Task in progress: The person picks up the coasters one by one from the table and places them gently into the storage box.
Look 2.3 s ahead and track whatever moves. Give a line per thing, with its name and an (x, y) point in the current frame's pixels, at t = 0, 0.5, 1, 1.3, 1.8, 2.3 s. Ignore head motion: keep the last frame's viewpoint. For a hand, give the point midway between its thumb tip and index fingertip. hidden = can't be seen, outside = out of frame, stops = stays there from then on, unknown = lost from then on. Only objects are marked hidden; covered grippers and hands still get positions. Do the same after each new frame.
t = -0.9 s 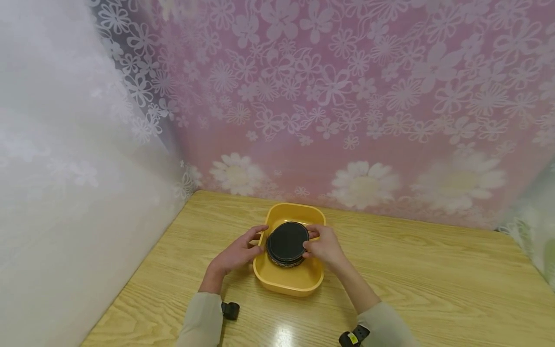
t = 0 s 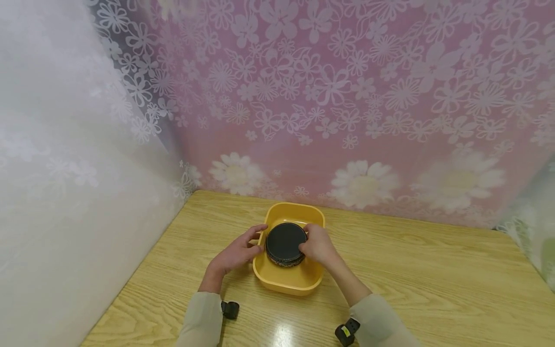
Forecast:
right hand: (308, 239) (310, 238) (312, 237) (313, 237) (309, 232) (340, 229)

